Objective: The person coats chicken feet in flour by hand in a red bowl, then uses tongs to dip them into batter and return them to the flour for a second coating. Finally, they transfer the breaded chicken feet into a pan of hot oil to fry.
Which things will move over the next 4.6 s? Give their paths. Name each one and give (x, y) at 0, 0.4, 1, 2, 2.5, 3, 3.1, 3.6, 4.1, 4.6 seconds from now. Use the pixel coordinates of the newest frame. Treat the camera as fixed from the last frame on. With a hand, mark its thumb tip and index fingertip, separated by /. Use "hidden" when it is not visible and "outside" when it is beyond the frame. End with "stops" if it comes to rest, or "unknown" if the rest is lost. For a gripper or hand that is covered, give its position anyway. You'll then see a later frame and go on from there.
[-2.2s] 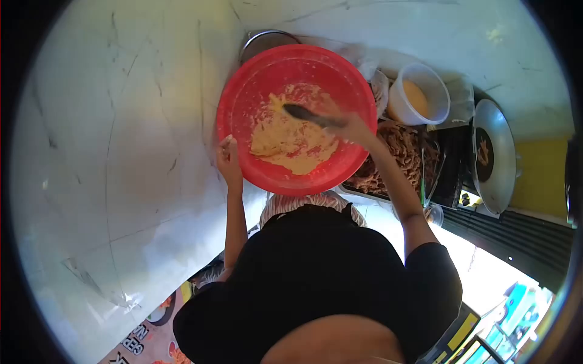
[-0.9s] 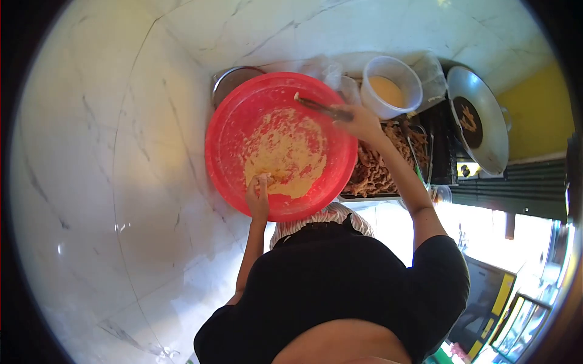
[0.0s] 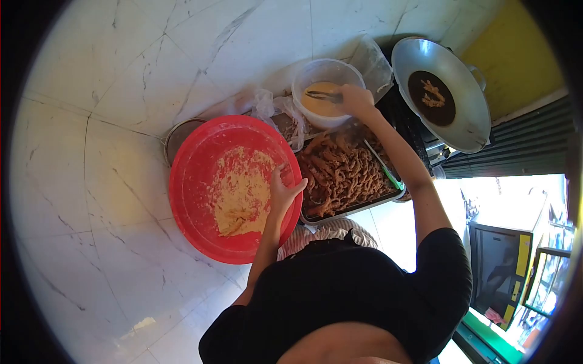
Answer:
black tongs: (328, 96) (324, 91) (260, 206) (312, 99) (333, 123) (315, 126) stops
left hand: (305, 180)/(286, 164) (297, 162)/(281, 151) (194, 229)/(196, 222) (297, 227)/(287, 196) (228, 217)/(230, 209) (185, 223)/(193, 218) stops
right hand: (340, 106)/(336, 95) (334, 108)/(337, 90) (269, 210)/(260, 199) (319, 132)/(314, 97) (298, 121)/(290, 101) (244, 225)/(235, 221) (245, 227)/(239, 222) (223, 206)/(223, 196) (235, 232)/(236, 220) (240, 217)/(239, 203)

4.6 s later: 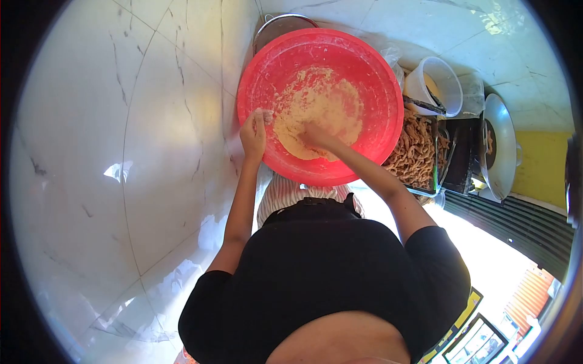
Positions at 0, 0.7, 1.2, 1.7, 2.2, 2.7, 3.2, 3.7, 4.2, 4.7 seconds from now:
clump of flour-coated chicken feet: (305, 139) (298, 131) (301, 132) (304, 148) (291, 110) (295, 142) (340, 133) (335, 144) (340, 141) (340, 136)
left hand: (259, 112)/(268, 113) (259, 111)/(268, 112) (257, 110)/(268, 112) (255, 111)/(268, 114) (255, 111)/(268, 114) (257, 111)/(267, 113) (292, 117)/(289, 115) (327, 160)/(316, 143) (332, 155)/(328, 134) (329, 145)/(322, 138)
right hand: (299, 138)/(302, 124) (306, 136)/(304, 123) (300, 138)/(310, 118) (296, 145)/(296, 147) (286, 108)/(292, 94) (294, 160)/(292, 141) (332, 138)/(330, 122) (344, 136)/(344, 131) (350, 132)/(348, 128) (350, 130)/(346, 126)

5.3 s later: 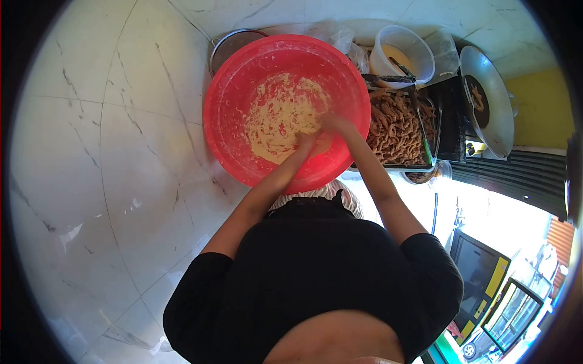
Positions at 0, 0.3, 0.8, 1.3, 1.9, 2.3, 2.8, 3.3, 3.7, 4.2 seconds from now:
clump of flour-coated chicken feet: (316, 135) (314, 136) (315, 140) (324, 135) (324, 136) (307, 139) (280, 157) (283, 146) (280, 162) (279, 136)
left hand: (320, 127)/(306, 125) (314, 135)/(312, 126) (318, 162)/(301, 145) (328, 150)/(317, 132) (326, 149)/(320, 134) (292, 139)/(289, 132) (247, 148)/(244, 142) stops
right hand: (321, 128)/(316, 123) (322, 127)/(319, 125) (320, 126)/(315, 122) (325, 130)/(323, 128) (322, 124)/(319, 124) (310, 127)/(310, 127) (283, 170)/(286, 157) (279, 143)/(280, 127) (269, 166)/(277, 160) (264, 128)/(266, 116)

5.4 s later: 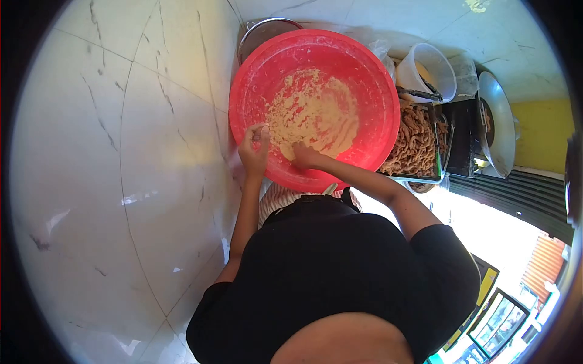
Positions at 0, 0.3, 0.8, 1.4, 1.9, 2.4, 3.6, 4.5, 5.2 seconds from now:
clump of flour-coated chicken feet: (295, 151) (299, 141) (293, 146) (300, 122) (302, 155) (307, 127) (300, 145) (297, 140) (290, 133)
left hand: (266, 129)/(264, 126) (264, 129)/(263, 128) (263, 129)/(264, 128) (263, 130)/(264, 128) (266, 132)/(269, 133) (270, 134)/(275, 138) stops
right hand: (290, 161)/(298, 141) (290, 129)/(288, 139) (288, 158)/(288, 137) (285, 111)/(290, 102) (302, 169)/(297, 152) (301, 122)/(300, 121) (294, 152)/(286, 138) (293, 142)/(293, 123) (290, 109)/(287, 121)

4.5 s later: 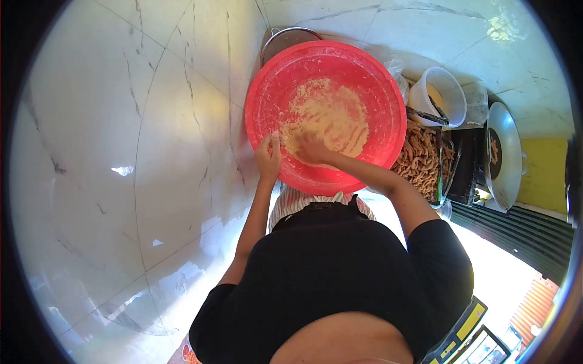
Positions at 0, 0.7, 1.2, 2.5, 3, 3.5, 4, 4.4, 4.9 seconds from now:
clump of flour-coated chicken feet: (303, 146) (297, 137) (304, 154) (313, 162) (302, 138) (319, 169) (336, 148) (294, 157) (296, 125)
right hand: (300, 147)/(302, 129) (300, 115)/(296, 125) (300, 162)/(293, 151) (307, 161)/(304, 159) (294, 141)/(294, 123) (313, 174)/(309, 162) (327, 162)/(337, 135) (292, 168)/(304, 150) (288, 124)/(291, 111)

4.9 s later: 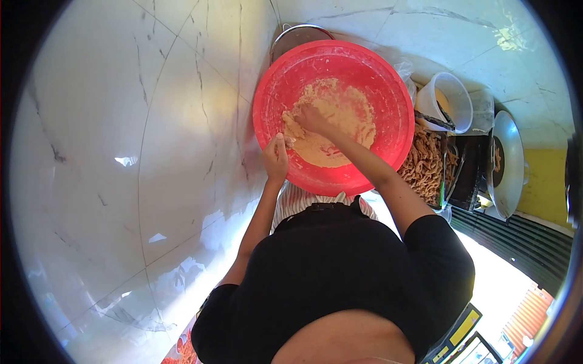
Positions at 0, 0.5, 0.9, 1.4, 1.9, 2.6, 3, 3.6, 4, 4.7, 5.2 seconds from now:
clump of flour-coated chicken feet: (302, 123) (315, 165) (306, 133) (309, 152) (321, 168) (312, 160) (316, 153) (310, 159) (325, 156) (341, 143) (349, 154)
left hand: (279, 136)/(289, 141) (280, 136)/(289, 140) (281, 136)/(292, 141) (281, 136)/(292, 141) (276, 139)/(288, 143) (278, 139)/(289, 144) (278, 139)/(289, 144) (278, 139)/(290, 144) (282, 135)/(291, 140) (320, 148)/(324, 138) (336, 160)/(332, 153)
right hand: (294, 121)/(297, 108) (313, 170)/(309, 154) (304, 141)/(306, 130) (304, 155)/(299, 141) (314, 169)/(311, 166) (310, 170)/(306, 151) (306, 144)/(303, 143) (311, 169)/(305, 153) (319, 158)/(317, 153) (355, 136)/(358, 134) (361, 117)/(363, 117)

